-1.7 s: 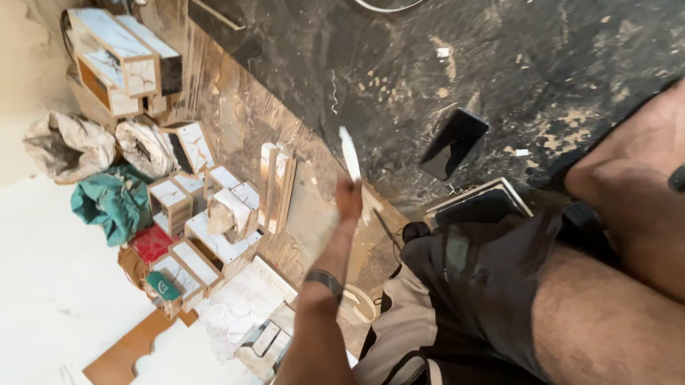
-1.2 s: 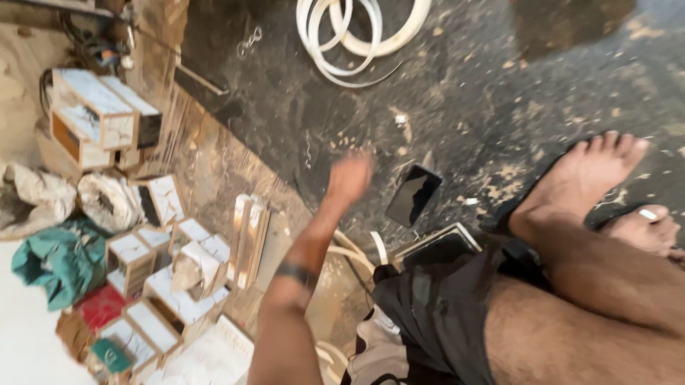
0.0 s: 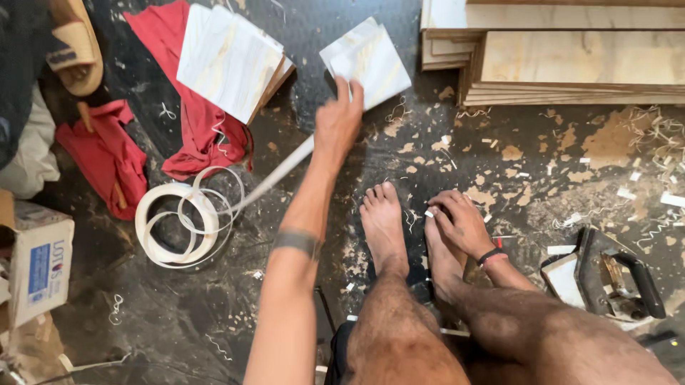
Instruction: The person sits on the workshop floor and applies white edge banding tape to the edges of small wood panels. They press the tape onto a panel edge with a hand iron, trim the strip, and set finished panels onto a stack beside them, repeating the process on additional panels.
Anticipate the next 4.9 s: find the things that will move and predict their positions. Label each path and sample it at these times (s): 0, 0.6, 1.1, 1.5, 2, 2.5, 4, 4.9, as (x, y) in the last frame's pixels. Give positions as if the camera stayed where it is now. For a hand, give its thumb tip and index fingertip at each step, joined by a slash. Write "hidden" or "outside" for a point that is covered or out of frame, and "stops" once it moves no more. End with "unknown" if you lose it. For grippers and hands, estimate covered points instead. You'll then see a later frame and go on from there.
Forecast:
white edge banding tape roll: (198, 217) (220, 226) (231, 202) (249, 206) (247, 222) (259, 215) (237, 233) (244, 223)
small square marble-patterned wood panel: (366, 64) (453, 185) (459, 179) (458, 177) (457, 177) (445, 177) (412, 180) (412, 181)
black-handled hand iron: (614, 278) (614, 278) (614, 278) (614, 278) (614, 278) (614, 278) (446, 168) (441, 164)
left hand: (351, 107)/(353, 79) (420, 199)/(417, 176) (452, 186)/(458, 169) (446, 184)/(448, 164) (428, 181)/(425, 166) (418, 180)/(413, 167) (408, 182)/(406, 166) (393, 183)/(394, 166)
right hand: (436, 211)/(434, 201) (473, 197)/(475, 179) (469, 184)/(472, 162) (469, 182)/(473, 168) (480, 178)/(485, 161) outside (445, 142)/(458, 136) (418, 150)/(426, 135)

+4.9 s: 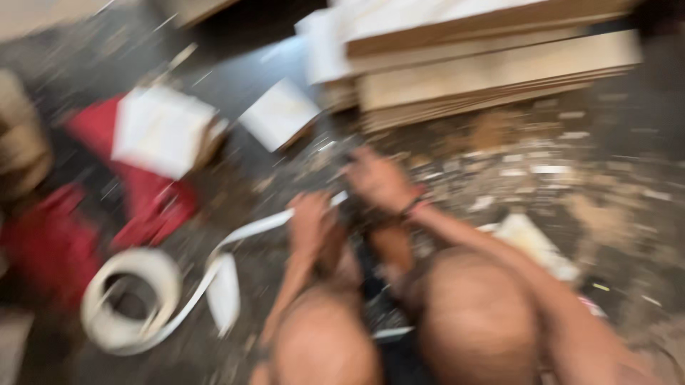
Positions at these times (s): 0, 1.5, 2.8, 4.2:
small square marble-patterned wood panel: (345, 200) (345, 203) (376, 184) (380, 192)
black-handled hand iron: (359, 176) (362, 185) (513, 242) (519, 241)
left hand: (334, 208)/(330, 194) (342, 209)/(332, 193) (354, 194)/(351, 189) (365, 210)/(359, 196)
right hand: (341, 172)/(345, 160) (356, 165)/(368, 152) (514, 241)/(518, 239) (335, 176)/(352, 172)

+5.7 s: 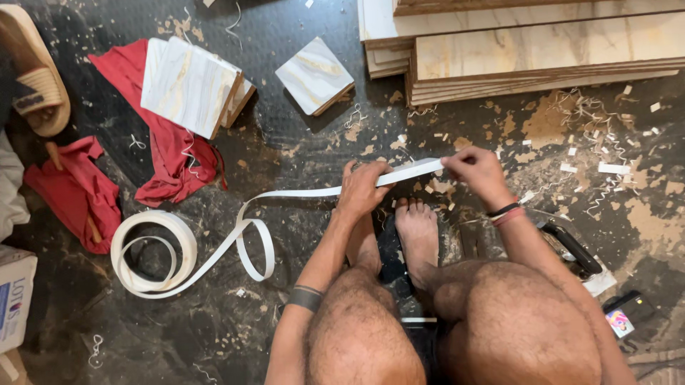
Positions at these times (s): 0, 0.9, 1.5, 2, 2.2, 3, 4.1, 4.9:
white edge banding tape roll: (225, 242) (224, 242) (225, 241) (305, 188) (296, 188) (299, 186) (296, 186) (228, 239)
small square marble-patterned wood panel: (412, 169) (404, 176) (404, 175) (382, 175) (395, 172) (397, 174) (381, 178) (386, 176)
left hand: (392, 184)/(389, 172) (389, 186)/(390, 172) (378, 187)/(381, 167) (374, 184)/(374, 170) (365, 186)/(365, 173) (365, 187)/(366, 174) (377, 182)/(373, 169) (370, 175)/(362, 152)
right hand: (449, 159)/(453, 160) (412, 145)/(415, 150) (373, 162)/(380, 156) (388, 144)/(401, 146) (354, 156)/(369, 153) (357, 165)/(362, 153) (375, 157)/(387, 156) (381, 154)/(392, 153)

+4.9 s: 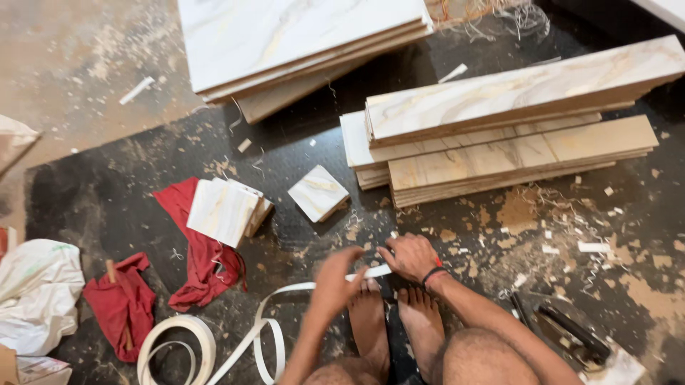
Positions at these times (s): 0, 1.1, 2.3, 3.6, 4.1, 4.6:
white edge banding tape roll: (244, 340) (256, 323) (239, 344) (306, 313) (258, 335) (253, 337)
small square marble-patterned wood panel: (387, 269) (393, 267) (386, 270) (418, 262) (406, 254) (403, 253)
left hand: (368, 269)/(360, 249) (389, 274)/(380, 267) (386, 274)/(381, 259) (412, 272)/(412, 261) (395, 263)/(393, 250) (391, 261)/(390, 250)
right hand: (380, 250)/(391, 248) (381, 248)/(391, 248) (398, 272)/(390, 257) (436, 264)/(431, 246) (423, 254)/(421, 242) (415, 258)/(416, 242)

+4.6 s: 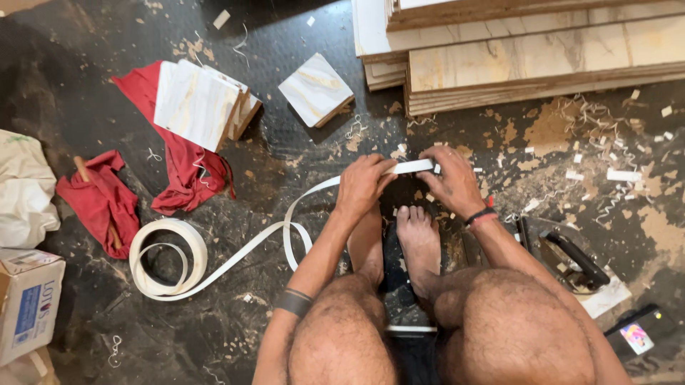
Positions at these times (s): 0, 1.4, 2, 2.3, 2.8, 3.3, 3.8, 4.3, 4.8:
white edge banding tape roll: (244, 246) (233, 252) (230, 249) (229, 249) (227, 252) (218, 259) (216, 260) (212, 265) (225, 267)
small square marble-patterned wood panel: (409, 169) (409, 165) (409, 167) (409, 164) (402, 168) (384, 173) (386, 171) (382, 169) (391, 169)
black-handled hand iron: (565, 257) (546, 237) (455, 169) (453, 162) (426, 165) (388, 171) stops
left hand: (395, 177)/(394, 164) (394, 172)/(393, 160) (394, 174)/(392, 162) (394, 171)/(392, 159) (395, 172)/(392, 160) (385, 175)/(382, 160) (382, 166)/(377, 166) (385, 163)/(379, 166) (355, 194)/(345, 177)
right hand: (421, 175)/(425, 157) (562, 233)/(571, 227) (502, 121)/(487, 132) (498, 110)/(487, 123) (444, 126)/(453, 123) (401, 137)/(417, 128) stops

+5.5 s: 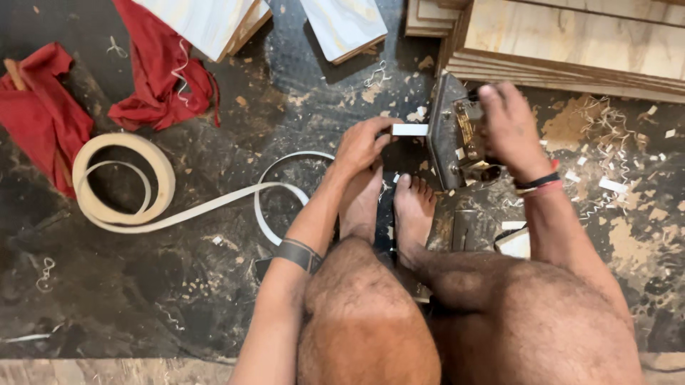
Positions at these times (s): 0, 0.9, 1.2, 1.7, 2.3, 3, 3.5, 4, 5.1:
small square marble-patterned wood panel: (413, 134) (412, 144) (403, 142) (434, 164) (419, 154) (446, 166) (447, 167) (446, 174) (443, 173)
black-handled hand iron: (458, 133) (497, 162) (541, 232) (552, 247) stops
left hand: (390, 137)/(399, 121) (384, 140)/(390, 126) (377, 142)/(386, 127) (402, 161)/(411, 149) (397, 166)/(400, 161) (403, 172)/(404, 166) (414, 166)/(416, 159) (412, 168)/(416, 163) (427, 177)/(432, 162)
right hand: (482, 84)/(485, 98) (525, 139)/(509, 153) (540, 212)/(534, 224) (488, 138)/(459, 142) (404, 131)/(424, 107) (409, 122)/(424, 114) (481, 125)/(455, 134) (485, 139)/(463, 147) (475, 161)/(462, 158)

